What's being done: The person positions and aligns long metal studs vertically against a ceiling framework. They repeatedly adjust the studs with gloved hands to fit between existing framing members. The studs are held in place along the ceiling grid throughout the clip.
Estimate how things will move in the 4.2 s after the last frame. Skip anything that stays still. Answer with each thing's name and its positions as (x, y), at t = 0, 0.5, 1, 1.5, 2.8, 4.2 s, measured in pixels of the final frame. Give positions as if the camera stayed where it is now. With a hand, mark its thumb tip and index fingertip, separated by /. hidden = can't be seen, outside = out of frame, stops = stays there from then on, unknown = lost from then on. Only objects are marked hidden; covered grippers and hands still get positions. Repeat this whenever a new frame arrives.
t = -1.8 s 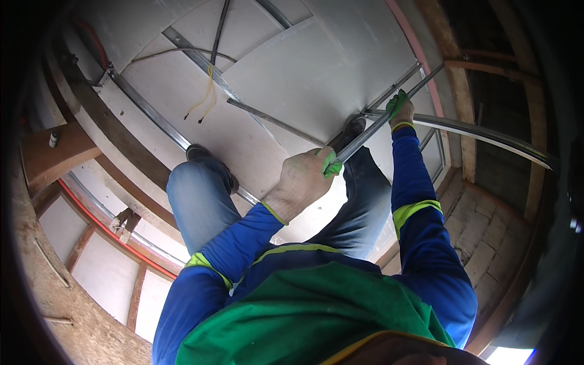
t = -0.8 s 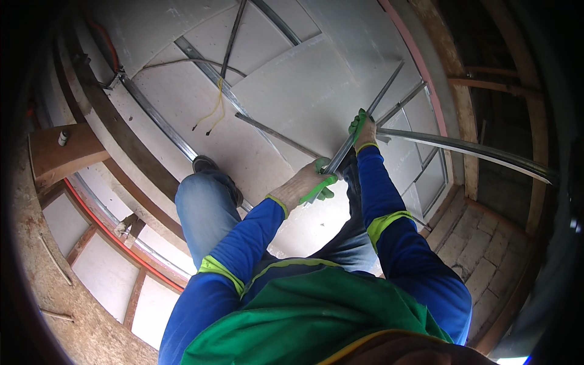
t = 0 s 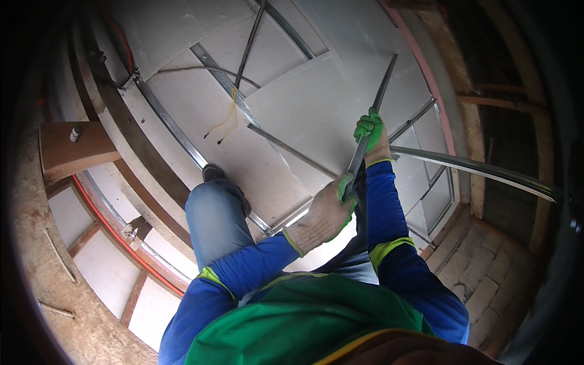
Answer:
long galvanized metal stud: (370, 123) (360, 114) (385, 149) (369, 150) (361, 127) (368, 105)
left hand: (352, 197)/(349, 176) (351, 190)/(343, 167) (363, 175)/(349, 165) (378, 153)/(380, 156) (370, 129)/(371, 131) (379, 109)/(377, 111)
right hand: (372, 110)/(373, 113) (355, 99)/(356, 100) (389, 207)/(394, 190) (385, 268)/(395, 250) (384, 240)/(398, 227) (381, 195)/(392, 172)

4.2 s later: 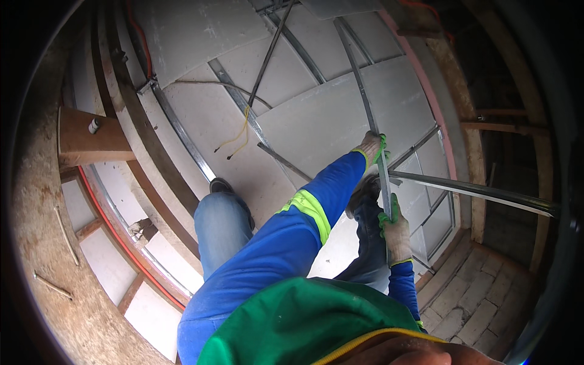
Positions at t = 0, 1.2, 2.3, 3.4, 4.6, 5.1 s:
long galvanized metal stud: (374, 130) (365, 115) (338, 135) (280, 158) (280, 153) (281, 145)
left hand: (384, 135)/(383, 137) (370, 123)/(376, 129) (330, 116)/(329, 116) (265, 131)/(268, 132) (261, 129)/(266, 132) (245, 114)/(251, 111)
right hand: (383, 217)/(394, 195) (375, 201)/(387, 181) (406, 291)/(411, 270) (362, 280)/(363, 264) (380, 270)/(385, 252) (384, 237)/(385, 213)

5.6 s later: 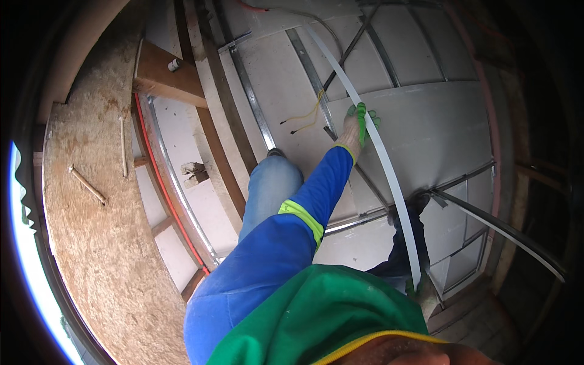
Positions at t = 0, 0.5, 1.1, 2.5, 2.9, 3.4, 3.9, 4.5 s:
long galvanized metal stud: (372, 130) (389, 108) (386, 97) (303, 103) (330, 129) (342, 131) (378, 60) (356, 30)
left hand: (363, 105)/(363, 105) (393, 78)/(386, 74) (386, 66)/(383, 66) (287, 82)/(290, 82) (317, 105)/(317, 109) (352, 127)/(345, 126) (386, 49)/(379, 45) (360, 23)/(362, 24)
right hand: (409, 286)/(421, 271) (391, 199)/(398, 175) (394, 189)/(394, 171) (370, 180)/(365, 158) (397, 234)/(399, 209) (401, 257)/(409, 237) (379, 104)/(379, 97) (367, 63)/(363, 67)

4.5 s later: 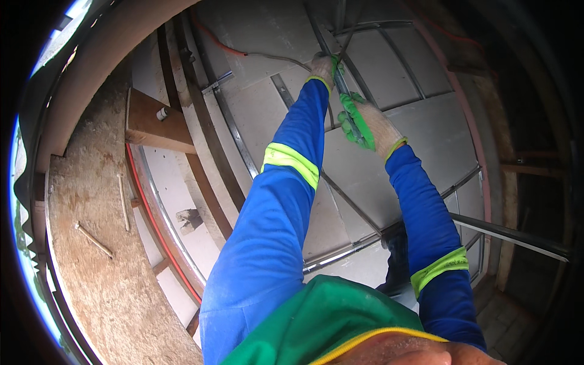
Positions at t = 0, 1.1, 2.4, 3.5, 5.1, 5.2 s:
long galvanized metal stud: (332, 66) (321, 75) (317, 151) (294, 165) (365, 132) (365, 130)
left hand: (336, 56)/(338, 58) (312, 66)/(315, 64) (289, 120)/(297, 123) (269, 134)/(274, 136) (349, 98)/(342, 93) (352, 100)/(343, 95)
right hand: (345, 100)/(341, 104) (353, 130)/(356, 109) (412, 255)/(414, 251) (391, 275)/(391, 270) (413, 236)/(399, 217) (415, 241)/(401, 221)

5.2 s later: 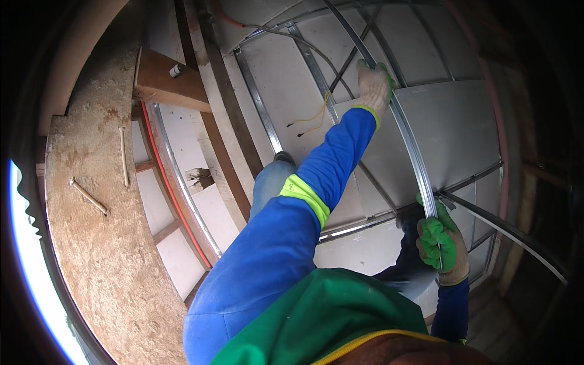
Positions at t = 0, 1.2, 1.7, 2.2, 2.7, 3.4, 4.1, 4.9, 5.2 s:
long galvanized metal stud: (391, 99) (338, 144) (315, 129) (295, 122) (344, 82) (345, 87) (346, 101) (317, 85) (320, 92)
left hand: (379, 67)/(370, 61) (319, 103)/(321, 108) (293, 84)/(301, 86) (288, 81)/(289, 81) (353, 70)/(345, 71) (340, 62)/(334, 59) (341, 76)/(332, 72) (314, 66)/(307, 63) (269, 83)/(252, 77)
right hand: (434, 224)/(421, 201) (397, 270)/(405, 247) (373, 251)/(380, 227) (376, 236)/(381, 211) (349, 185)/(357, 168) (361, 189)/(368, 174) (376, 211)/(381, 190) (355, 194)/(364, 166) (354, 198)/(362, 172)

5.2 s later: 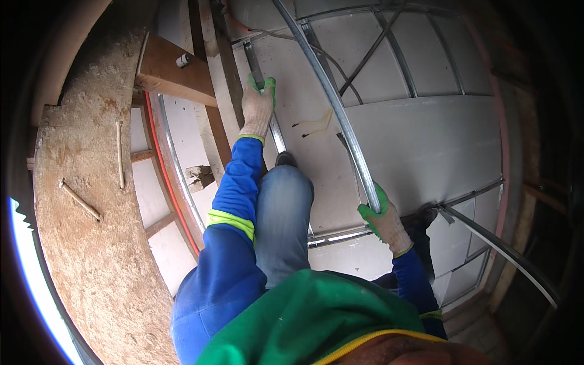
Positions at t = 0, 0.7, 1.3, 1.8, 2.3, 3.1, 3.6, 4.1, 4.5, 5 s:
long galvanized metal stud: (332, 96) (319, 31) (314, 25) (309, 26) (300, 26) (302, 66) (346, 112) (363, 135) (367, 136) (357, 95)
left hand: (279, 81)/(263, 73) (295, 16)/(298, 23) (292, 21)/(292, 25) (290, 17)/(292, 23) (283, 17)/(287, 22) (299, 53)/(302, 63) (246, 83)/(238, 61) (244, 80)/(240, 63) stops
right hand: (358, 208)/(368, 182) (427, 79)/(402, 43) (397, 56)/(385, 30) (388, 56)/(384, 44) (367, 44)/(370, 31) (365, 119)/(364, 94) (360, 222)/(369, 205) (368, 222)/(369, 212) (372, 221)/(372, 211) (369, 204)/(377, 191)

